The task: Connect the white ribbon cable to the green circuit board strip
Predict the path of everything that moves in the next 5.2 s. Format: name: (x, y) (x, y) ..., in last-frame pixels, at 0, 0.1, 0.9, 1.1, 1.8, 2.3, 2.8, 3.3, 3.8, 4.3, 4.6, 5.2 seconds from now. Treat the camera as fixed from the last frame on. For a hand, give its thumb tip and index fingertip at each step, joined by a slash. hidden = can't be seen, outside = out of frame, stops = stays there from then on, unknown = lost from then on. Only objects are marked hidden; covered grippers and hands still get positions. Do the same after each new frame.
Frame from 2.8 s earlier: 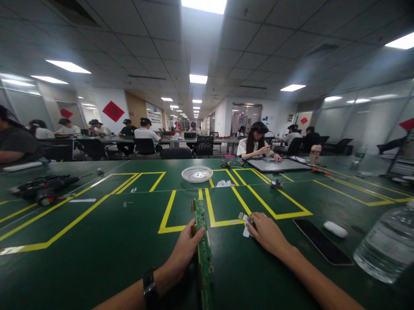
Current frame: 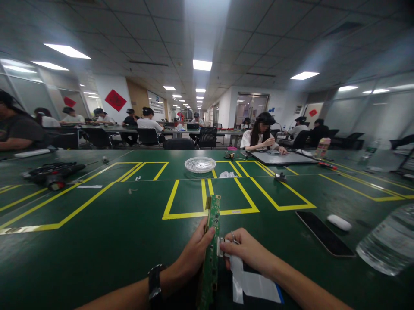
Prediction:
green circuit board strip: (212, 248) (212, 248) (217, 243) (228, 236) (241, 199) (243, 200) (243, 197) (243, 197) (242, 196) (239, 218) (248, 237) (247, 225)
white ribbon cable: (247, 280) (248, 281) (250, 272) (261, 241) (260, 221) (262, 225) (263, 226) (263, 226) (272, 231) (278, 210) (274, 217) (274, 217)
left hand: (214, 226)/(219, 222) (215, 227)/(219, 221) (212, 226)/(207, 211) (199, 214)/(196, 205) (201, 219)/(202, 210) (213, 236)/(218, 231) (214, 238)/(220, 232) (215, 238)/(221, 234) (217, 243)/(224, 242) (218, 239)/(222, 245) (217, 238)/(222, 242) (218, 236)/(223, 238)
right hand: (221, 245)/(226, 260) (220, 247)/(225, 261) (224, 237)/(228, 250) (248, 211)/(249, 220) (259, 206)/(257, 201) (259, 204)/(259, 201) (260, 205)/(258, 195) (260, 205)/(257, 197) (257, 202)/(254, 194) (246, 208)/(244, 206) (244, 211)/(245, 207) (243, 222)/(245, 215)

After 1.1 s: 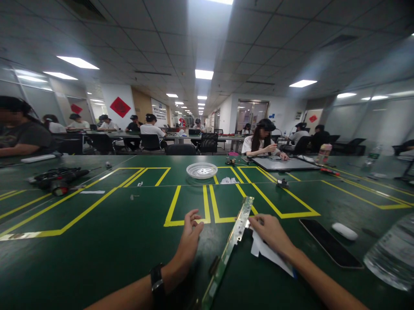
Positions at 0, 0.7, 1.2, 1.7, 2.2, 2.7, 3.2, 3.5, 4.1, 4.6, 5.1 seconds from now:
green circuit board strip: (230, 245) (243, 205) (245, 207) (245, 204) (244, 203) (244, 203) (241, 225) (250, 246) (250, 233) (238, 225) (214, 244)
white ribbon cable: (264, 250) (262, 229) (264, 233) (265, 234) (266, 234) (275, 239) (281, 217) (277, 225) stops
left hand: (201, 221)/(198, 212) (203, 226)/(204, 217) (215, 244)/(221, 239) (216, 246)/(222, 240) (217, 247)/(223, 243) (220, 251)/(226, 250) (220, 248)/(224, 253) (219, 246)/(224, 251) (220, 245)/(225, 247) (220, 244)/(224, 232) (217, 229)/(216, 224)
right hand: (250, 218)/(251, 228) (261, 213)/(259, 208) (261, 211)/(261, 208) (262, 212)/(260, 202) (262, 212)/(259, 204) (259, 209)/(256, 200) (248, 215)/(246, 213) (246, 218)/(247, 214) (245, 230)/(247, 222) (245, 231)/(242, 232) (221, 251)/(216, 240)

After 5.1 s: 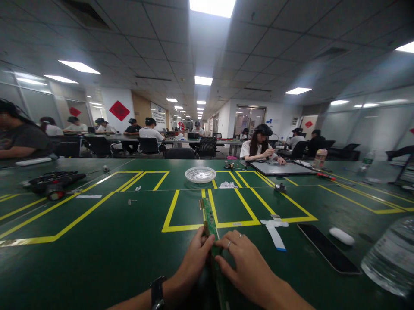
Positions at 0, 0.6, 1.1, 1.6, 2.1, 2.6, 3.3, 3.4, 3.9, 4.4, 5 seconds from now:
green circuit board strip: (213, 250) (209, 252) (209, 253) (211, 256) (213, 256) (213, 257) (215, 262) stops
white ribbon cable: (275, 233) (259, 244) (251, 249) (249, 269) (247, 275) (247, 276) (248, 277) (248, 277) (244, 277) (242, 277) (246, 279)
left hand: (216, 234)/(215, 230) (211, 233)/(212, 229) (210, 231)/(212, 230) (217, 236)/(218, 235) (217, 237)/(220, 233) (218, 238)/(221, 233) (220, 243)/(226, 238) (220, 243)/(226, 239) (219, 244)/(226, 244) stops
right hand: (220, 257)/(215, 246) (244, 232)/(245, 228) (246, 232)/(247, 228) (235, 246)/(232, 240) (226, 243)/(227, 251) (225, 245)/(227, 253) stops

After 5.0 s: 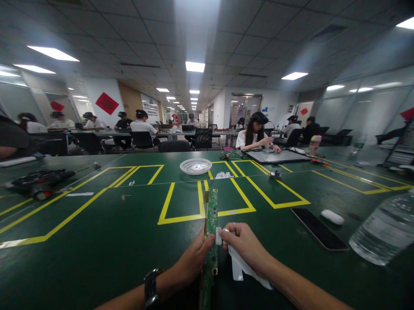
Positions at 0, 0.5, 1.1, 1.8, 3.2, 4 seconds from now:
green circuit board strip: (211, 250) (211, 246) (234, 213) (246, 195) (244, 187) (243, 187)
white ribbon cable: (241, 263) (247, 269) (269, 230) (287, 218) stops
left hand: (214, 232)/(221, 231) (213, 230)/(221, 231) (191, 215)/(195, 214) (212, 231)/(215, 231) (224, 249)/(227, 255) (227, 259)/(232, 261)
right hand: (220, 231)/(224, 243) (220, 231)/(226, 243) (260, 205)/(262, 206) (262, 204)/(260, 195) (256, 200)/(257, 190) (254, 197)/(253, 189)

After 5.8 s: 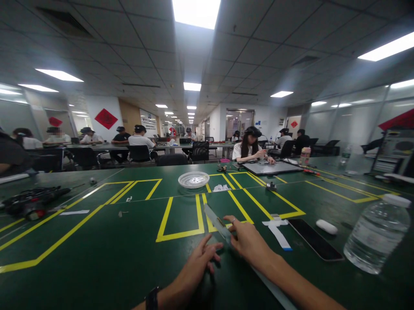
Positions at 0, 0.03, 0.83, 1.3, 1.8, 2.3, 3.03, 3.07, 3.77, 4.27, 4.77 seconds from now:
green circuit board strip: hidden hidden (206, 256) (206, 257) (209, 251) (212, 258) (214, 261) (214, 261) (213, 263) (214, 264) (221, 261)
white ribbon cable: (278, 232) (278, 232) (260, 225) (242, 233) (246, 246) (248, 271) (249, 276) (249, 276) (251, 277) (250, 275) (255, 264)
left hand: (217, 244)/(212, 234) (216, 243)/(213, 234) (208, 238)/(210, 234) (210, 237)/(211, 237) (212, 227)/(213, 228) (217, 231)/(217, 228) (222, 236)/(221, 233) (222, 236)/(221, 233) (222, 237)/(222, 234) (223, 238)/(222, 234) (219, 234)/(221, 231)

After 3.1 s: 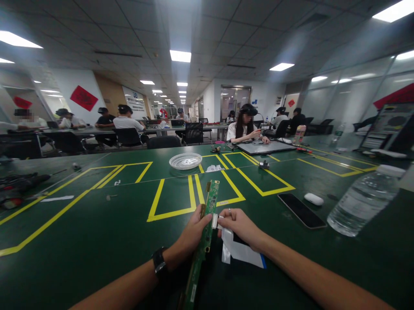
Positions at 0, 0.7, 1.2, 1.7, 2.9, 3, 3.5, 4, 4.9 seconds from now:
green circuit board strip: (206, 234) (205, 236) (206, 237) (213, 234) (227, 188) (227, 188) (228, 188) (215, 223) (217, 212)
white ribbon cable: (236, 250) (238, 250) (238, 248) (243, 237) (264, 213) stops
left hand: (212, 213)/(212, 210) (212, 214)/(213, 211) (213, 215)/(212, 211) (210, 211)/(212, 208) (194, 201)/(194, 199) (195, 202)/(195, 201) (200, 207)/(203, 208) (198, 203)/(200, 203) (207, 208)/(211, 211)
right hand: (217, 219)/(218, 224) (217, 220)/(220, 226) (216, 218)/(219, 222) (222, 212)/(224, 218) (249, 196)/(246, 185) (249, 196)/(246, 187) (229, 203)/(226, 193) (213, 217)/(213, 208) (224, 217)/(222, 216)

